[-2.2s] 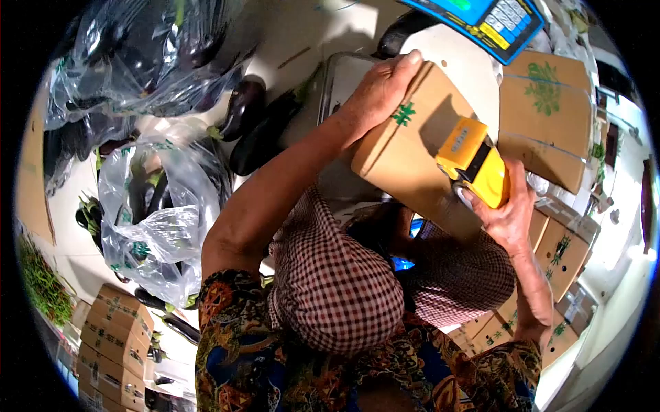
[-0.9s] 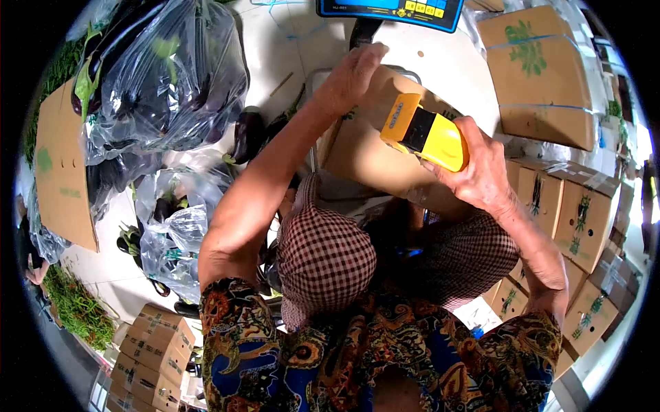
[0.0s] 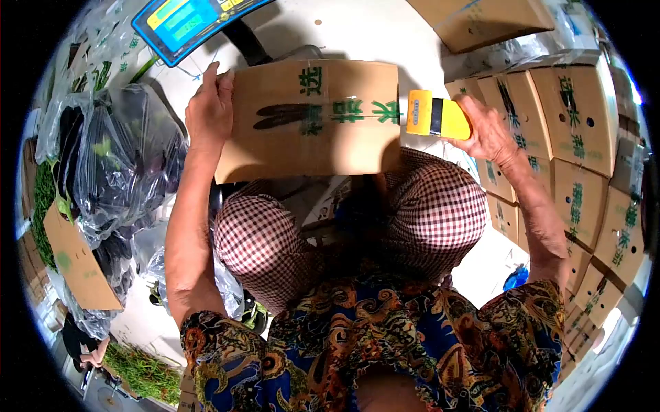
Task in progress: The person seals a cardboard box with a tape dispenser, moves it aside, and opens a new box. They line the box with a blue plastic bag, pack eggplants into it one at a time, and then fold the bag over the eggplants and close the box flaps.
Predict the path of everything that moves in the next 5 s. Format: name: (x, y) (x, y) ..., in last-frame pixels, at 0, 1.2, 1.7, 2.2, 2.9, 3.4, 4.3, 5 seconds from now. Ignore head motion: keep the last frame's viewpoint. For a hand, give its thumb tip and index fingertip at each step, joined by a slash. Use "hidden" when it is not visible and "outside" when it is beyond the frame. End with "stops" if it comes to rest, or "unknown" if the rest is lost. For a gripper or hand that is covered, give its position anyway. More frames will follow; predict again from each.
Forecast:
cardboard box with green printed tape: (309, 118) (307, 121) (301, 121) (309, 119) (295, 135) (298, 131) (304, 121) (343, 92)
yellow tape dispenser: (437, 116) (410, 129) (391, 111) (405, 103) stops
left hand: (231, 74)/(218, 65) (231, 69)/(218, 61) (210, 63)/(215, 60) (189, 83)/(217, 68) unknown
right hand: (445, 135)/(457, 107) (435, 135)/(438, 121) (395, 103)/(403, 85) (393, 78)/(377, 74) (363, 110)/(358, 113) (438, 94)/(431, 96) (440, 134)/(431, 132) (432, 102)/(412, 103)

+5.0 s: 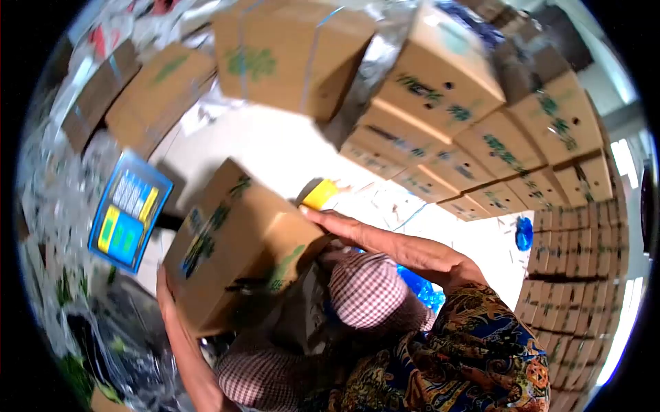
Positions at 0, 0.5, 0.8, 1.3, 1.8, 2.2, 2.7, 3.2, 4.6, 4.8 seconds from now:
cardboard box with green printed tape: (242, 247) (471, 23) (512, 34) (504, 23) (480, 52) stops
cardboard box marked 5+: (106, 400) (106, 400) (106, 400) (106, 400) (106, 400) (106, 400) hidden hidden (246, 276) (218, 277)
left hand: (146, 250)/(159, 241) (296, 23)/(334, 37) (438, 24)/(411, 30) (458, 23)/(401, 18) (304, 144)/(303, 138) outside unknown

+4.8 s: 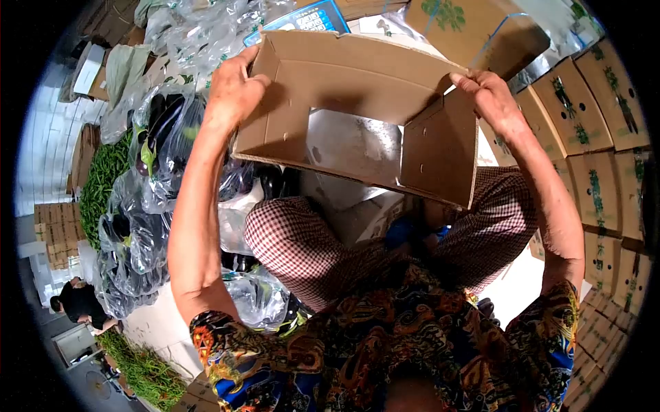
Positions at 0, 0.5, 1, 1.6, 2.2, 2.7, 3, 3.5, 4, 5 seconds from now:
yellow tape dispenser: (452, 134) (452, 134) (452, 134) (452, 134) (452, 134) (452, 134) (452, 134) (452, 134) (452, 134) (488, 110)
cardboard box marked 5+: (359, 118) (359, 131) (356, 132) (360, 126) (358, 134) (358, 135) (359, 134) (358, 134) (366, 134) (367, 140)
left hand: (267, 78)/(269, 49) (322, 101)/(314, 71) (300, 119)/(298, 96) (285, 102)/(281, 96) (265, 97)/(278, 102) (262, 74)/(263, 71) (289, 84)/(292, 83) (267, 81)/(265, 83) (308, 82)/(307, 75) (308, 81)/(309, 73)
right hand: (455, 76)/(457, 88) (351, 117)/(337, 80) (349, 135)/(318, 124) (368, 88)/(347, 61) (376, 142)/(374, 93) (376, 143)/(373, 92) (378, 141)/(374, 92) (375, 140)/(372, 93) (438, 86)/(435, 65) (480, 114)/(487, 101)

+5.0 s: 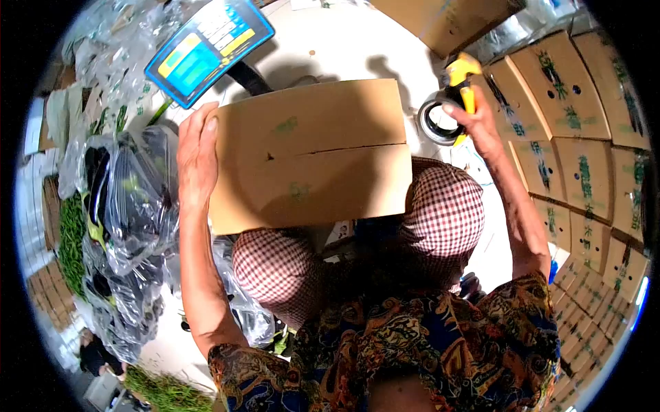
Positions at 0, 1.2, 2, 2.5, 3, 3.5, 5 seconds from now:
yellow tape dispenser: (456, 98) (251, 165) (243, 172) (233, 171) (224, 176) (229, 174) (437, 129)
left hand: (211, 121)/(213, 104) (180, 179)/(203, 173) (148, 181)/(155, 183) (198, 166)/(200, 166) (240, 157)/(238, 154) (220, 137)/(229, 123) (212, 119)/(199, 103)
right hand: (446, 107)/(454, 84) (278, 200)/(272, 131) (286, 200)/(274, 133) (281, 188)/(260, 133) (266, 188)/(249, 137) (269, 186)/(251, 136) (443, 156)/(449, 120)

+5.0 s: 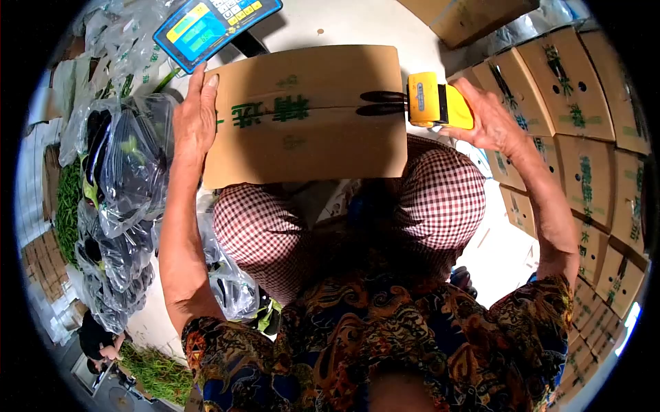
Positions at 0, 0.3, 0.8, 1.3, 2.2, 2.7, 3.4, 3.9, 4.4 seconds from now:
yellow tape dispenser: (439, 103) (435, 118) (446, 104) (428, 111) (412, 93) stops
cardboard box marked 5+: (304, 115) (311, 114) (314, 112) (316, 110) (322, 105) (283, 114) (298, 132) (291, 130) (299, 129)
left hand: (213, 76)/(203, 62) (214, 77)/(203, 60) (213, 75)/(206, 60) (218, 71)/(209, 59) (218, 69)/(207, 61) (164, 110)/(181, 112) (235, 118)/(226, 111) (222, 133)/(230, 122) (249, 171)/(250, 157)
right hand: (444, 132)/(452, 97) (434, 139)/(444, 112) (421, 113)/(418, 100) (402, 117)/(392, 104) (377, 83)/(379, 62) (368, 77)/(355, 84) (308, 217)/(290, 204) (327, 87)/(346, 87) (352, 92)/(366, 81)

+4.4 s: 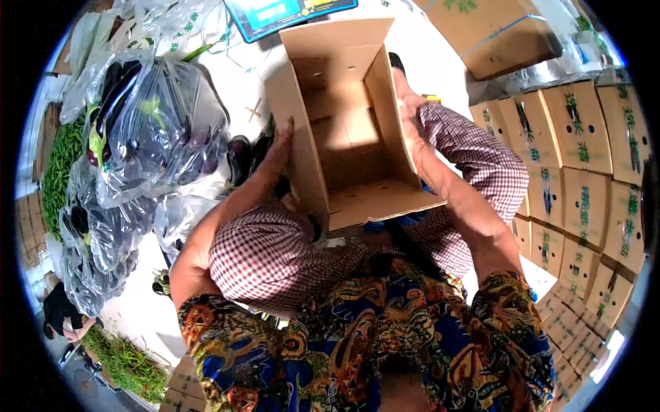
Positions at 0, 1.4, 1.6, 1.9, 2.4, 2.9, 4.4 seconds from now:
cardboard box marked 5+: (349, 126) (327, 102) stops
blue plastic bag: hidden (452, 234) (453, 238) (442, 239) (464, 243) (539, 254) (434, 160)
left hand: (295, 156)/(292, 144) (245, 144)/(245, 138) (280, 90)/(277, 77) (415, 133)/(410, 113) (473, 177)/(473, 160) (535, 254)/(544, 232) (469, 128)/(446, 111)
right hand: (406, 101)/(413, 95) (464, 240)/(463, 240) (487, 234)/(485, 233) (456, 244)/(459, 245) (496, 244)/(492, 243) (564, 235)/(561, 232) (457, 94)/(442, 82)

